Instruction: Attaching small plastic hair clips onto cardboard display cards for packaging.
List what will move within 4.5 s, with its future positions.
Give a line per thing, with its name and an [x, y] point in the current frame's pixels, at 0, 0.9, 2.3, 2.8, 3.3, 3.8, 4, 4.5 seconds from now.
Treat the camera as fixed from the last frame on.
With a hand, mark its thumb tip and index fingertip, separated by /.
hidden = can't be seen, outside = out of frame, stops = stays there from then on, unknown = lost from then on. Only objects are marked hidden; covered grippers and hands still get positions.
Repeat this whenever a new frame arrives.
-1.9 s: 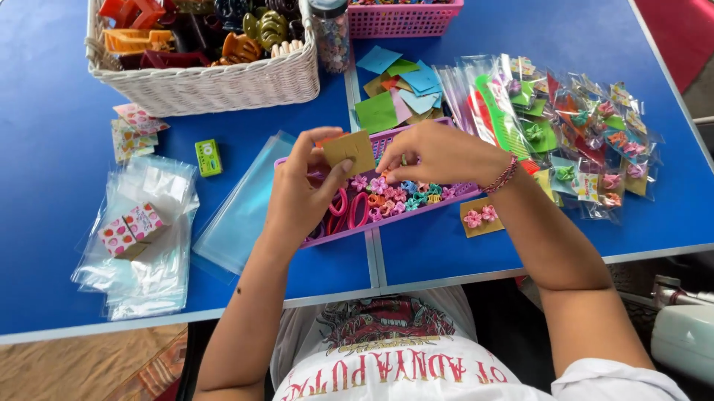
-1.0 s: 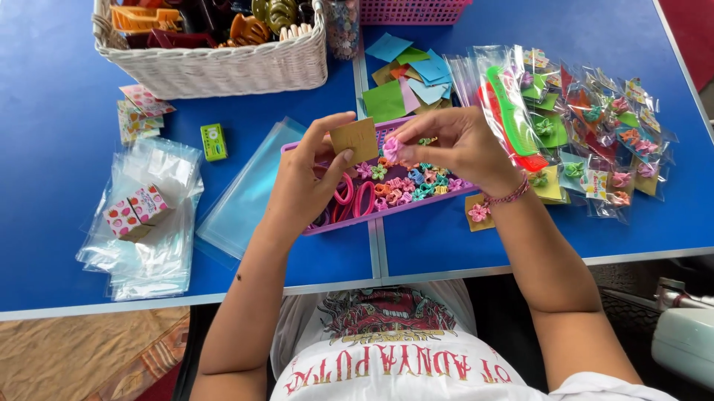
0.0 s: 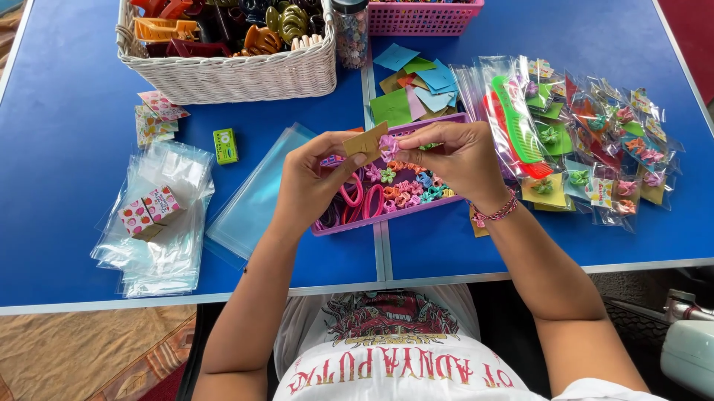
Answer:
tan cardboard display card: [366, 144] [363, 148] [364, 159] [354, 146] [358, 150] [361, 148] [363, 145] [353, 137]
pink flower hair clip: [389, 146] [384, 151] [373, 167] [367, 146] [371, 150] [373, 148] [375, 145] [364, 136]
pink flower hair clip: [373, 174] [373, 174] [373, 174] [373, 174] [378, 178] [383, 181] stops
left hand: [365, 157]/[365, 133] [365, 159]/[366, 136] [362, 155]/[368, 138] [346, 143]/[347, 120] [351, 146]/[366, 136] [343, 148]/[364, 130] [346, 148]/[364, 132] [338, 142]/[351, 128]
right hand: [398, 156]/[400, 143] [391, 160]/[394, 152] [386, 173]/[383, 161] [403, 135]/[399, 133] [389, 177]/[382, 174] [393, 183]/[383, 175] [389, 185]/[382, 179] [390, 179]/[377, 172]

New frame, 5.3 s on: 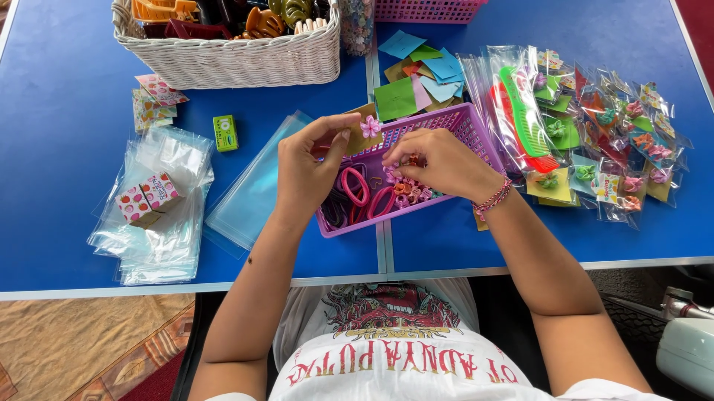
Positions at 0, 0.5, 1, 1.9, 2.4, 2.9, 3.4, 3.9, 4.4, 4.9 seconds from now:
tan cardboard display card: [359, 128] [371, 132] [378, 132] [380, 135] [361, 137] [371, 143] [367, 146] [365, 138] [366, 143] [372, 141]
pink flower hair clip: [370, 127] [382, 133] hidden hidden [360, 134] [373, 142] [353, 147] [351, 141] [357, 150] [362, 151]
pink flower hair clip: [393, 173] [391, 144] [378, 147] [389, 142] [402, 148] [394, 148] [408, 131] [390, 145] stops
left hand: [343, 133]/[357, 117] [358, 137]/[367, 125] [377, 154]/[379, 137] [368, 144]/[369, 131] [362, 147]/[363, 127] [376, 161]/[377, 141] [376, 158]/[370, 135] [368, 148]/[357, 132] [377, 157]/[365, 135] [372, 156]/[373, 136]
right hand: [395, 172]/[387, 167] [392, 155]/[396, 140] [386, 158]/[384, 155] [390, 149]/[389, 139] [411, 154]/[398, 140] [398, 156]/[395, 143] [412, 141]/[421, 120] [395, 154]/[396, 134] [392, 151]/[389, 137] [398, 149]/[398, 139]

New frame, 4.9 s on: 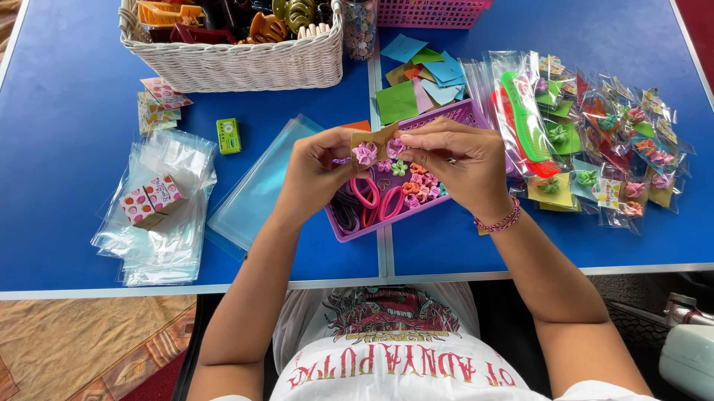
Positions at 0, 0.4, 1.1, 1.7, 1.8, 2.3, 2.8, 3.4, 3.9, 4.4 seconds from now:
tan cardboard display card: [375, 143] [373, 141] [374, 146] [374, 140] [373, 139] [372, 140] [374, 143] [373, 142] [375, 134] [375, 125]
pink flower hair clip: [395, 147] [391, 149] [387, 158] [387, 158] [387, 158] [386, 158] [386, 160] [390, 159] [393, 138] [390, 134]
right hand: [400, 152]/[401, 141] [399, 154]/[401, 146] [398, 152]/[400, 152] [396, 154]/[398, 154] [397, 154]/[397, 156] [395, 156]/[398, 162] [395, 164]/[399, 178] [397, 158]/[407, 166] [404, 142]/[406, 122] [396, 144]/[401, 132]

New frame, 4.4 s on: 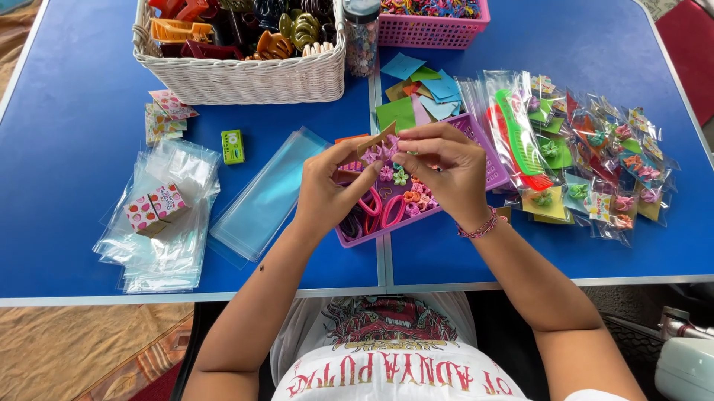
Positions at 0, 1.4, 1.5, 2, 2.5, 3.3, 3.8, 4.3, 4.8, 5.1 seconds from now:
left hand: [382, 165]/[380, 141] [381, 167]/[370, 170] [382, 165]/[367, 171] [381, 163]/[384, 145] [374, 160]/[376, 135] [376, 162]/[374, 135] [377, 164]/[379, 140] [376, 165]/[382, 143] [375, 162]/[379, 135] [374, 162]/[380, 135]

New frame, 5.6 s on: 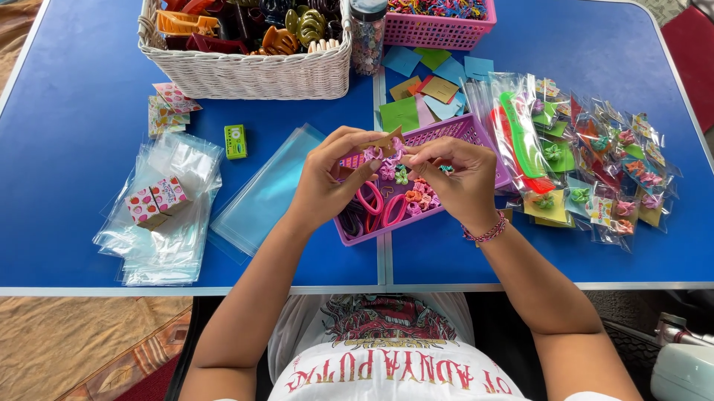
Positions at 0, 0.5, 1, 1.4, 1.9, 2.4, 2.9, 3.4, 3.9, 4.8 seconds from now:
tan cardboard display card: [382, 141] [385, 151] [381, 143] [383, 141] [386, 149] [402, 145] [390, 156] [392, 156] [388, 158] [400, 155]
pink flower hair clip: [374, 155] [375, 156] [377, 155] [376, 153] [376, 153] [394, 139] [391, 147] [395, 146] [389, 151] [407, 148]
pink flower hair clip: [395, 153] [403, 156] [401, 147] [399, 147] [399, 152] [414, 151] [391, 170] [393, 170] [386, 172] [394, 168]
left hand: [378, 159]/[385, 134] [379, 160]/[384, 135] [386, 162]/[386, 132] [384, 158]/[382, 125] [386, 157]/[382, 121] [383, 162]/[369, 116] [371, 151]/[369, 123] [375, 151]/[374, 125] [373, 154]/[377, 140] [393, 185]/[391, 150]
right hand: [407, 159]/[411, 163] [413, 161]/[422, 160] [412, 149]/[409, 136] [407, 155]/[406, 138] [405, 157]/[402, 141] [422, 138]/[420, 130] [405, 166]/[401, 154] [408, 163]/[401, 157] [411, 165]/[401, 158] [412, 157]/[408, 143]

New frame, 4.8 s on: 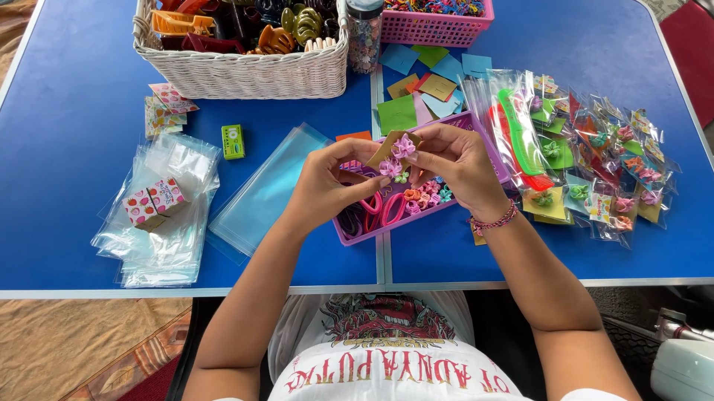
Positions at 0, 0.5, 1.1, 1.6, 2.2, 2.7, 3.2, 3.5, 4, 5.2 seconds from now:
tan cardboard display card: [396, 154] [458, 150] [493, 214] stops
pink flower hair clip: [403, 147] [461, 141] [491, 204] stops
pink flower hair clip: [390, 167] [460, 166] [495, 217] stops
tan cardboard display card: [438, 87] [438, 87] [438, 87] [438, 87] [435, 89] [421, 70] [387, 150] [387, 152] [398, 164] [382, 157]
left hand: [390, 184]/[387, 149] [394, 184]/[392, 149] [349, 142]/[344, 127] [347, 157]/[352, 143] [348, 161]/[354, 143] [347, 135]/[347, 127] [376, 161]/[369, 122] [376, 161]/[373, 129] [398, 168]/[404, 151] [378, 159]/[388, 155]
right hand: [409, 155]/[404, 142] [480, 155]/[473, 122] [518, 215]/[513, 206] [481, 123]/[481, 113] [432, 107]/[433, 76] [436, 67]/[440, 62] [416, 160]/[413, 169] [419, 162]/[414, 139] [421, 168]/[420, 136] [440, 186]/[435, 178]

